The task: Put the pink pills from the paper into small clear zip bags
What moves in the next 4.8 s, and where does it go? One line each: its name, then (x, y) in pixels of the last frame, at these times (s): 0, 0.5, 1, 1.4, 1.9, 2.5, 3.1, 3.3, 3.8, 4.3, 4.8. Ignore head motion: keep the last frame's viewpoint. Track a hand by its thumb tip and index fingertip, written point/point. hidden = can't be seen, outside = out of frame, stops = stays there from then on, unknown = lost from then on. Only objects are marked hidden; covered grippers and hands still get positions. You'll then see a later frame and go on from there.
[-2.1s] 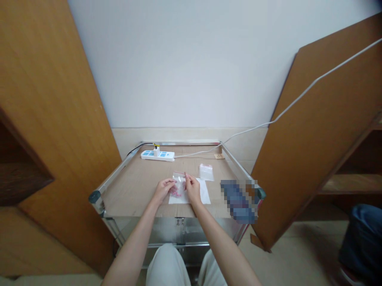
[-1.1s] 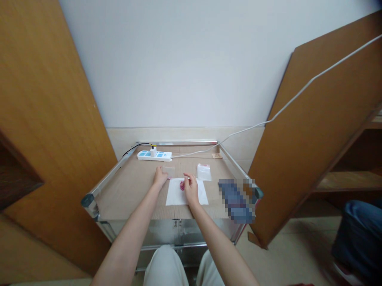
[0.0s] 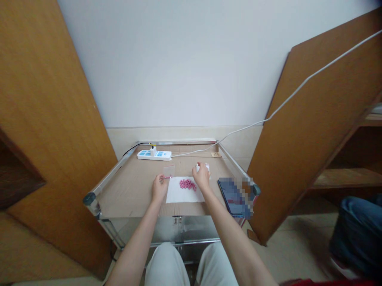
small clear zip bag: (204, 170) (203, 169) (185, 165) (176, 174) (173, 185) (172, 187) stops
left hand: (164, 180)/(165, 176) (167, 180)/(167, 177) (170, 176)/(176, 182) (170, 182)/(175, 180) (165, 180)/(167, 180) (170, 181)/(170, 178) (172, 183)/(171, 183) stops
right hand: (195, 168)/(197, 163) (198, 172)/(199, 167) (193, 167)/(191, 162) (186, 175)/(187, 175) (182, 180)/(179, 181) (178, 182)/(175, 183) (176, 185)/(174, 185) (175, 185)/(174, 185) (177, 184)/(177, 185) (177, 185)/(176, 185) (180, 183)/(179, 184)

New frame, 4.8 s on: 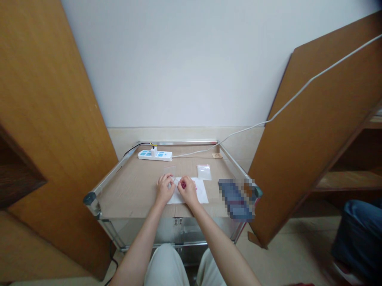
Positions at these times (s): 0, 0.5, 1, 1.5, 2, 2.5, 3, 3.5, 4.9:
left hand: (173, 184)/(174, 185) (174, 184)/(174, 187) (174, 187)/(176, 178) (179, 190)/(180, 174) (177, 188)/(179, 175) (177, 187)/(180, 178) (176, 190)/(180, 179) stops
right hand: (181, 184)/(180, 185) (181, 186)/(175, 184) (179, 183)/(175, 180) (179, 182)/(177, 178) (178, 184)/(176, 179) (176, 185)/(177, 181) (190, 179)/(189, 176) (196, 186)/(196, 187) (194, 182)/(193, 183)

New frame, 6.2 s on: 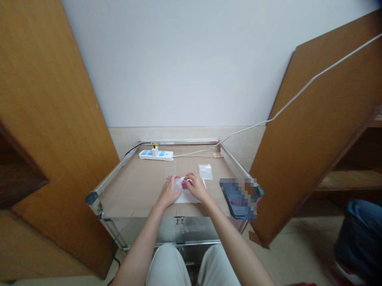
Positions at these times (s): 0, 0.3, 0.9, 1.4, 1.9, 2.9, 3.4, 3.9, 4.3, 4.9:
right hand: (187, 182)/(184, 181) (195, 186)/(195, 187) (198, 186)/(195, 187) (180, 178)/(179, 178) (199, 183)/(197, 183) (182, 179)/(181, 181) (197, 181)/(196, 182) (194, 180)/(193, 180) (182, 180)/(180, 181) (198, 186)/(197, 187)

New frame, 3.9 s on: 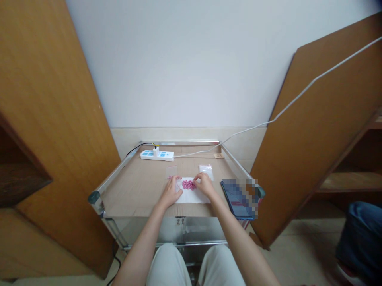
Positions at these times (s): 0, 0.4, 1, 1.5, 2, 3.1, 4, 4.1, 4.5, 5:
left hand: (180, 190)/(182, 179) (180, 190)/(182, 178) (180, 190)/(182, 178) (181, 189)/(182, 178) (182, 187)/(182, 178) (183, 187)/(177, 173) (180, 183)/(178, 178) (179, 182)/(179, 180) (179, 181)/(178, 181) (179, 182)/(179, 183)
right hand: (195, 181)/(195, 181) (183, 180)/(182, 181) (199, 187)/(198, 188) (187, 179)/(187, 180) (183, 183)/(182, 182) (182, 185)/(181, 186) (190, 178)/(188, 179) (190, 178)/(188, 179) (188, 180)/(187, 182) (187, 181)/(186, 182)

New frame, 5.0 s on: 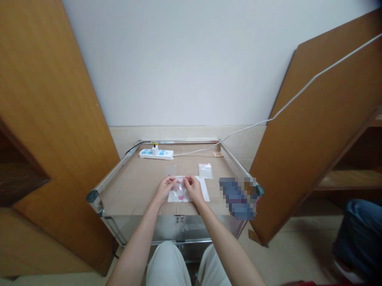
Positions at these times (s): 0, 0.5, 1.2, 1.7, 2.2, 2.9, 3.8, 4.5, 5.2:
small clear zip bag: (178, 189) (178, 190) (178, 190) (180, 188) (182, 184) (170, 167) (170, 169) stops
left hand: (177, 180)/(177, 181) (178, 182)/(178, 181) (179, 182)/(180, 182) (178, 181)/(180, 180) (180, 186)/(178, 181) (165, 172)/(167, 169) (171, 174)/(168, 171) (169, 175)/(168, 172) (169, 175)/(170, 175)
right hand: (185, 179)/(184, 180) (184, 180)/(183, 181) (182, 182)/(181, 183) (185, 179)/(183, 180) (192, 175)/(188, 175) (190, 176)/(189, 173) (190, 179)/(189, 174) (190, 179)/(189, 174) (191, 176)/(190, 173)

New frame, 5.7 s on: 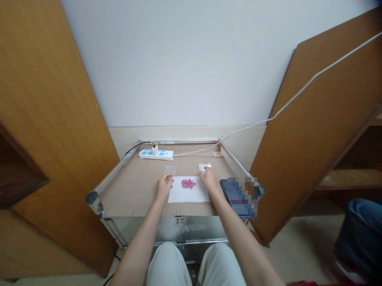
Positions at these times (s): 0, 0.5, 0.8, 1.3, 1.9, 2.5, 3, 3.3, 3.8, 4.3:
small clear zip bag: (205, 169) (205, 169) (205, 169) (205, 169) (197, 161) (178, 174) (176, 177) (176, 182) (176, 187) (176, 187)
right hand: (202, 172)/(204, 169) (199, 173)/(205, 170) (201, 172)/(205, 171) (205, 171)/(206, 172) (201, 162)/(199, 165) (187, 177)/(185, 174) (182, 182)/(177, 182) (187, 178)/(183, 181) (184, 180)/(181, 179) (182, 181)/(180, 183)

